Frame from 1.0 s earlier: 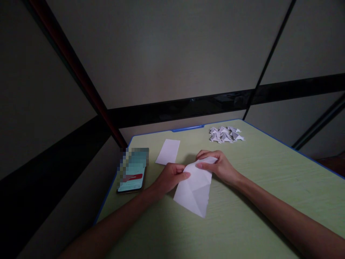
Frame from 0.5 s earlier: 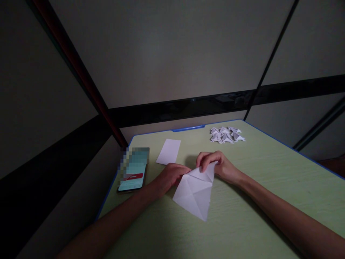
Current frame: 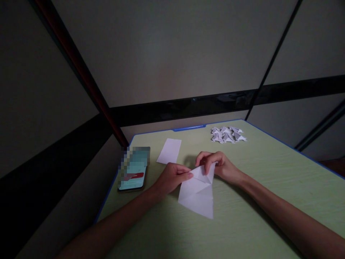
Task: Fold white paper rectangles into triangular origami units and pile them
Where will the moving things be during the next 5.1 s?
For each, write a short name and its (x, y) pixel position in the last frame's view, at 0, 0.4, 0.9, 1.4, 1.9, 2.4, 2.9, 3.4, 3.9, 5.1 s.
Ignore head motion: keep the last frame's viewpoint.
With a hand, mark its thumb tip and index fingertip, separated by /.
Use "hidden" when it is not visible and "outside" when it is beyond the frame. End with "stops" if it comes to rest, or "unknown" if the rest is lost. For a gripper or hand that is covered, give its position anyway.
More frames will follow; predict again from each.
creased white paper: (198, 189) (199, 186) (196, 187) (197, 185) (195, 185) (198, 183) (193, 180) (198, 189) (193, 186) (201, 186)
left hand: (194, 176)/(195, 180) (192, 174)/(193, 180) (190, 171)/(191, 177) (189, 165)/(188, 177) (192, 170)/(195, 174) (189, 172)/(193, 173) (188, 167)/(189, 173) (191, 170)/(189, 182) (190, 167)/(186, 179) (192, 169)/(189, 180)
right hand: (204, 171)/(206, 175) (200, 167)/(198, 166) (195, 172)/(193, 165) (191, 171)/(195, 169) (193, 167)/(191, 160) (197, 167)/(195, 169) (200, 161)/(194, 159) (193, 166)/(196, 169) (201, 164)/(203, 166) (200, 166)/(197, 167)

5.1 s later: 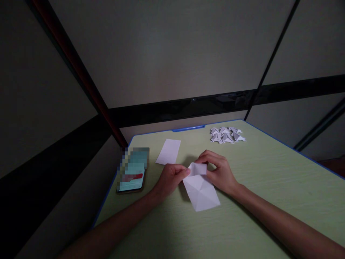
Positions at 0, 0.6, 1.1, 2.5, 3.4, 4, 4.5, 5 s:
creased white paper: (200, 186) (195, 187) (194, 193) (191, 175) (191, 187) (192, 186) (190, 178) (191, 177)
left hand: (191, 170)/(188, 181) (189, 168)/(186, 178) (192, 170)/(188, 180) (183, 162)/(182, 169) (188, 167)/(185, 176) (185, 170)/(184, 174) (181, 164)/(182, 169) (181, 160)/(182, 166)
right hand: (199, 166)/(196, 168) (201, 162)/(197, 168) (195, 170)/(194, 170) (198, 166)/(194, 162) (194, 165)/(197, 172) (192, 167)/(200, 178) (192, 164)/(199, 175) (194, 164)/(196, 171)

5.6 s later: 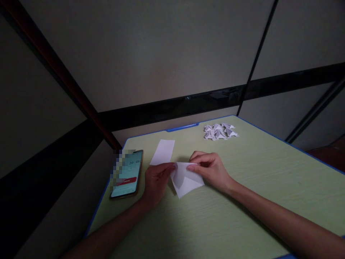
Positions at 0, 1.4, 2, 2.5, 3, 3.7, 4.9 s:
creased white paper: (186, 179) (189, 193) (181, 188) (184, 187) (187, 183) (190, 184) (193, 181)
left hand: (173, 166)/(178, 167) (184, 171)/(183, 181) (180, 165)/(179, 173) (182, 167)/(180, 172) (184, 169)/(183, 169) (179, 164)/(177, 174) (183, 170)/(181, 177)
right hand: (187, 168)/(188, 170) (187, 168)/(194, 176) (186, 170)/(187, 168) (185, 172)/(184, 173) (183, 169)/(185, 169) (184, 172)/(185, 166) (187, 163)/(190, 168)

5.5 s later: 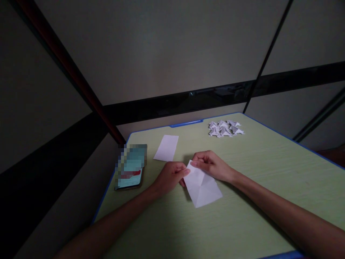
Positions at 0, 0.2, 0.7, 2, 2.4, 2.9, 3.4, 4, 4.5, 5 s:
creased white paper: (201, 185) (199, 184) (194, 180) (192, 158) (194, 158) (190, 162) (191, 166) (189, 166) stops
left hand: (191, 171)/(187, 178) (189, 166)/(183, 177) (183, 162)/(181, 169) (181, 159)/(182, 165) (183, 159)/(186, 162) (180, 159)/(181, 164) (180, 159)/(179, 164) (179, 159)/(180, 164) (179, 158)/(179, 163) (182, 157)/(184, 165)
right hand: (189, 164)/(196, 170) (189, 164)/(198, 169) (188, 166)/(194, 171) (187, 166)/(188, 162) (194, 153)/(194, 157) (196, 161)/(195, 165) (196, 160)/(190, 162) (192, 160)/(185, 159) (205, 165)/(187, 163) (200, 161)/(185, 158)

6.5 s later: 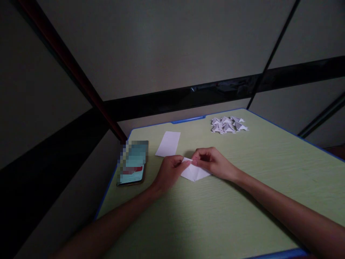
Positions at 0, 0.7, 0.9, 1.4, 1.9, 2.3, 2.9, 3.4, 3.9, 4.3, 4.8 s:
creased white paper: (194, 170) (188, 166) (187, 166) (192, 167) (191, 168) (190, 169) (189, 168) (188, 163) (192, 168) (193, 169) (193, 165)
left hand: (190, 161)/(188, 169) (183, 155)/(181, 163) (184, 156)/(183, 163) (187, 160)/(193, 162) (190, 159)/(190, 167) (188, 158)/(188, 165) (187, 158)/(186, 163) (181, 154)/(184, 159) (185, 159)/(191, 162) (188, 160)/(189, 169) (186, 156)/(184, 168)
right hand: (191, 163)/(194, 166) (196, 167)/(192, 166) (195, 163)/(189, 164) (195, 157)/(190, 159) (192, 161)/(189, 161) (192, 163)/(187, 160) (189, 162)/(185, 162) (195, 156)/(191, 154) (191, 159)/(195, 164) (191, 159)/(197, 163) (195, 154)/(198, 160)

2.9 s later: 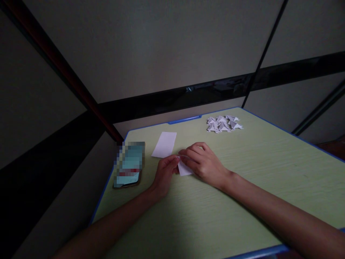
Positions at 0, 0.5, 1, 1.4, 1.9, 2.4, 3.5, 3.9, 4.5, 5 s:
creased white paper: (184, 168) (184, 163) (187, 168) (188, 169) (188, 165) (189, 167) (191, 169) (190, 174) (189, 171) (181, 155)
left hand: (182, 159)/(181, 163) (176, 155)/(180, 160) (180, 160)/(187, 162) (183, 160)/(185, 169) (181, 157)/(180, 168) (183, 160)/(183, 169) (185, 163)/(185, 173) (187, 164)/(178, 175) (186, 162)/(186, 174) (178, 152)/(182, 156)
right hand: (184, 162)/(181, 162) (189, 156)/(186, 155) (186, 159)/(190, 164) (186, 160)/(192, 163) (190, 155)/(193, 160) (190, 156)/(192, 162) (192, 156)/(192, 161) (189, 160)/(190, 165) (187, 158)/(189, 163) (187, 162)/(187, 149)

